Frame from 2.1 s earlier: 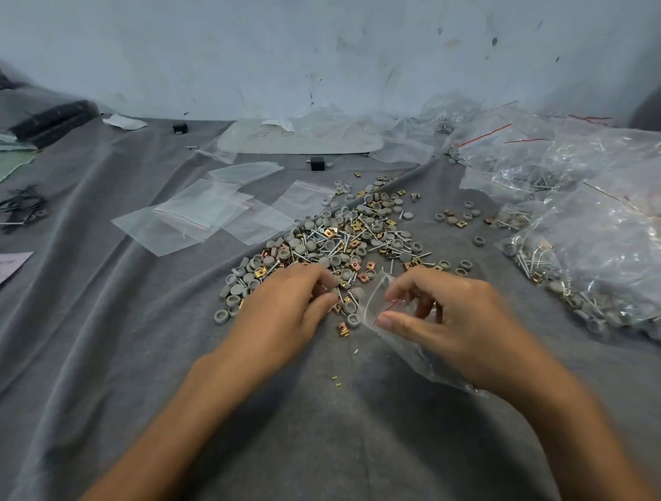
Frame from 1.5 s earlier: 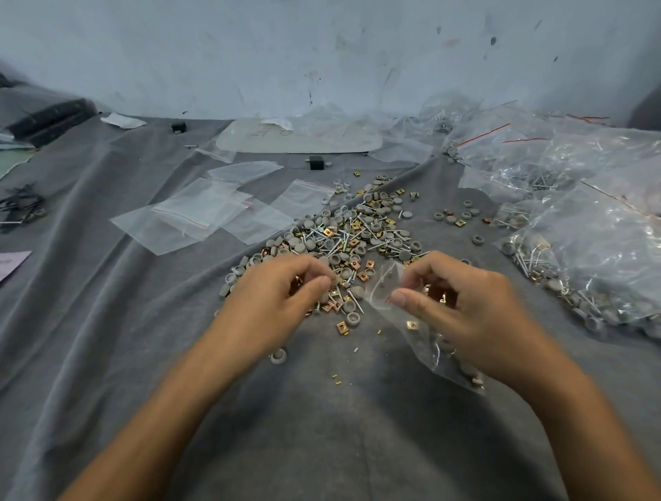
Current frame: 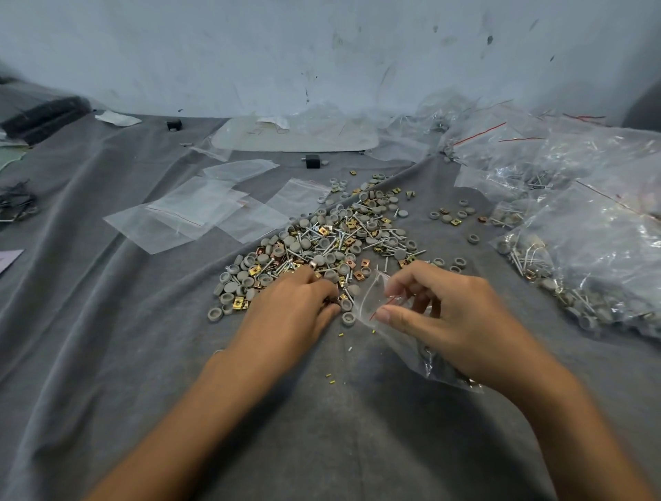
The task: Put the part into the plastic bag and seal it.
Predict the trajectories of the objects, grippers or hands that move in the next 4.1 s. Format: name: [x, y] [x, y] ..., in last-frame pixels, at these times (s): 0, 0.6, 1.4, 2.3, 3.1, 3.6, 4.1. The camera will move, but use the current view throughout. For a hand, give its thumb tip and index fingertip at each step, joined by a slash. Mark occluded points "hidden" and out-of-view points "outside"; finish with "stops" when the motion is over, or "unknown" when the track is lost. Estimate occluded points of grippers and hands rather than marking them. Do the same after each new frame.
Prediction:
small brass square clip: hidden hidden hidden hidden [305, 267] [353, 286] [363, 287]
left hand: [344, 301]/[341, 288] [317, 287]/[318, 284] [363, 290]/[354, 299] [319, 278]/[319, 273] [305, 270]/[312, 264] [358, 296]/[357, 285] [366, 298]/[364, 287]
right hand: [378, 317]/[389, 300] [382, 318]/[391, 303] [376, 323]/[385, 304] [373, 321]/[385, 302] [373, 321]/[382, 304] [371, 324]/[381, 308] [371, 323]/[384, 314]

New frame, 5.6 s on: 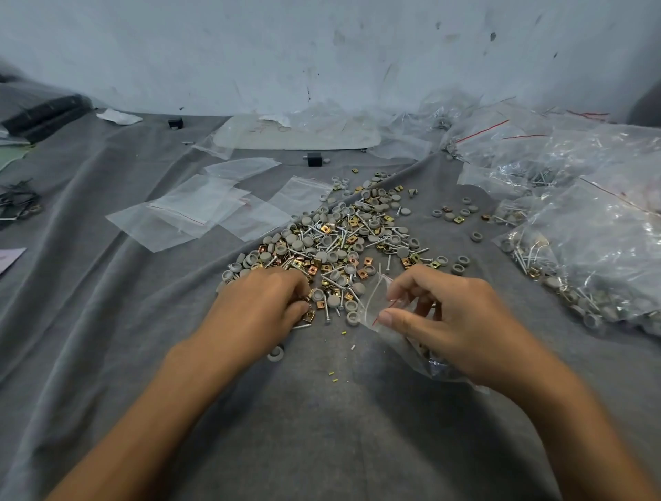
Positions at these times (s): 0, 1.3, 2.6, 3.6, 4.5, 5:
clear zip bag filled with hardware: [415, 343] [426, 327] [435, 318] [395, 347] [414, 340] [409, 339]
left hand: [310, 298]/[306, 293] [304, 271]/[317, 267] [280, 272]/[288, 276] [349, 303]/[347, 305] [348, 285]/[342, 277] [343, 283]/[337, 285]
right hand: [380, 319]/[391, 305] [403, 286]/[400, 283] [433, 273]/[428, 268] [362, 323]/[370, 318] [382, 313]/[390, 308] [381, 312]/[387, 305]

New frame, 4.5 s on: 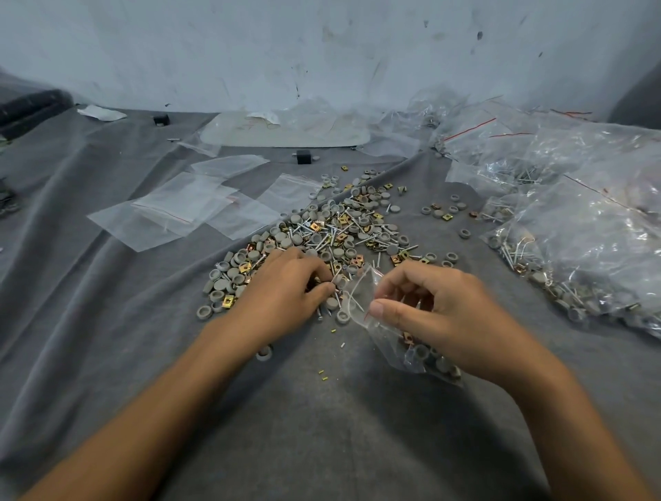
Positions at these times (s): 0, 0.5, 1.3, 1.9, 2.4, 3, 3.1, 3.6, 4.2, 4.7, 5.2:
clear zip bag filled with hardware: [403, 337] [398, 336] [399, 339] [405, 331] [405, 331] [400, 335] [399, 335] [404, 334] [413, 323] stops
silver screw: hidden [333, 285] [366, 282] hidden hidden hidden hidden hidden hidden hidden hidden
silver screw: hidden hidden hidden [314, 307] [319, 306] [357, 276] [363, 279] hidden hidden hidden hidden
left hand: [338, 283]/[332, 275] [332, 281]/[326, 283] [364, 284]/[358, 287] [336, 260]/[348, 253] [326, 308]/[329, 301] [353, 271]/[350, 281] [362, 280]/[359, 287] [350, 266]/[367, 259] [350, 291]/[340, 284] [349, 297]/[338, 290] [351, 317]/[346, 297]
right hand: [371, 310]/[379, 305] [370, 309]/[376, 302] [365, 309]/[373, 305] [381, 294]/[385, 292] [380, 296]/[385, 293] [369, 304]/[377, 301] [368, 304]/[376, 300] [373, 301]/[382, 299] [391, 286]/[398, 288] stops

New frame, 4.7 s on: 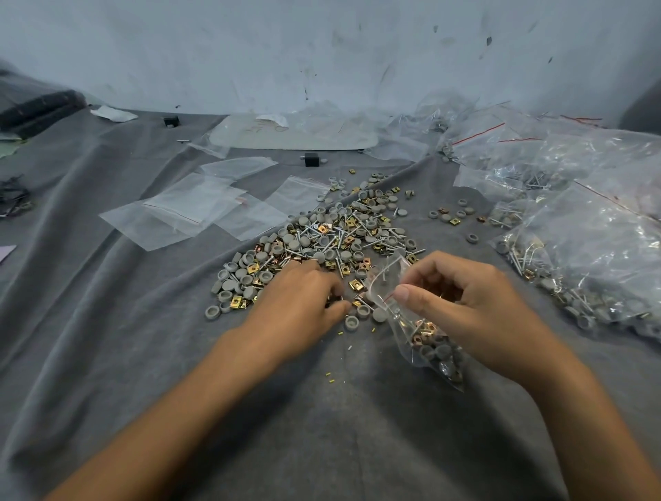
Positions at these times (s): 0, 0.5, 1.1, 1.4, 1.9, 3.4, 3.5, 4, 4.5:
clear zip bag filled with hardware: [418, 329] [420, 328] [419, 328] [417, 332] [423, 325] [373, 312] [369, 316] [367, 325] [353, 309]
silver screw: hidden hidden [340, 281] [382, 273] hidden hidden hidden hidden hidden
left hand: [356, 300]/[345, 293] [358, 320]/[353, 300] [343, 264]/[337, 275] [372, 256]/[377, 268] [305, 234]/[317, 227] [347, 269]/[352, 265] [355, 276]/[363, 272] [365, 283]/[372, 276] [339, 263]/[343, 259]
right hand: [398, 293]/[403, 295] [400, 292]/[404, 294] [397, 295]/[402, 296] [395, 297]/[399, 298] [411, 283]/[410, 286] [377, 282]/[386, 240] [368, 286]/[371, 260] [370, 287]/[380, 291] [412, 282]/[427, 290]

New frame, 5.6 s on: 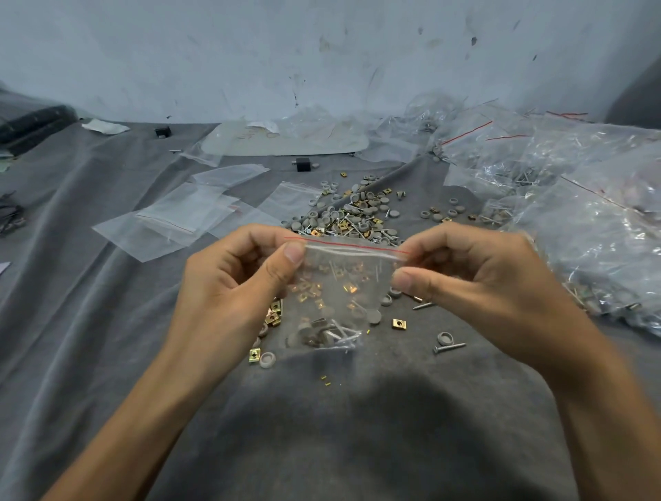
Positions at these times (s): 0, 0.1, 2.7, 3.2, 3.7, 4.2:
clear zip bag filled with hardware: [337, 296] [332, 299] [618, 148] stops
empty clear zip bag: [240, 221] [240, 221] [240, 221] [251, 218] [288, 197] [313, 274]
left hand: [300, 253]/[307, 257] [302, 253]/[308, 256] [264, 234]/[266, 230] [262, 226]/[255, 227] [254, 168]/[274, 185] [233, 215]/[271, 235]
right hand: [402, 282]/[397, 267] [396, 281]/[392, 272] outside [448, 235]/[436, 222] [394, 248]/[393, 234] [384, 266]/[371, 274]

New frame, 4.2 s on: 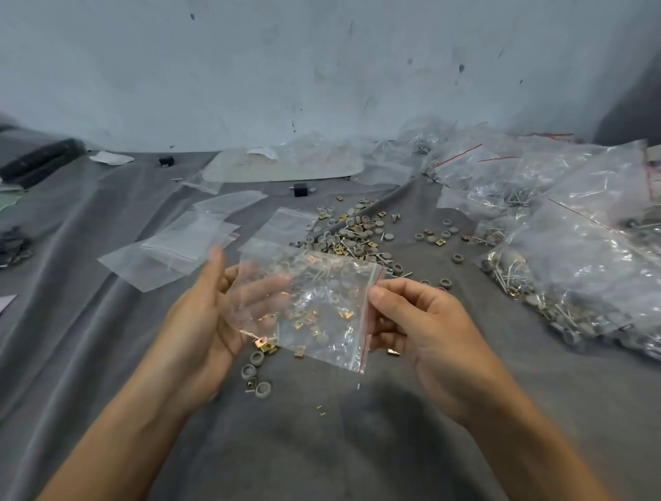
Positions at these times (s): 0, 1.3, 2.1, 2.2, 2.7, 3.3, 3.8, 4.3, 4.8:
empty clear zip bag: [305, 306] [333, 323] [354, 316] [364, 314] [377, 366] [452, 310] [404, 329] [379, 330] [374, 335]
small gray plastic caps: hidden hidden hidden hidden hidden hidden [249, 308] [224, 287] [218, 284]
left hand: [228, 250]/[265, 267] [294, 301]/[292, 278] [317, 340]/[311, 357] [325, 350]/[309, 363] [377, 378]/[372, 388] [221, 320]/[206, 312] [260, 319]/[258, 297] [240, 292]/[239, 284] [237, 288]/[236, 277]
right hand: [372, 297]/[361, 304] [374, 298]/[370, 309] [394, 295]/[391, 319] [416, 286]/[403, 309] [391, 298]/[397, 296] [460, 251]/[453, 228] [393, 309]/[381, 284] [375, 326]/[360, 307] [372, 330]/[355, 309]

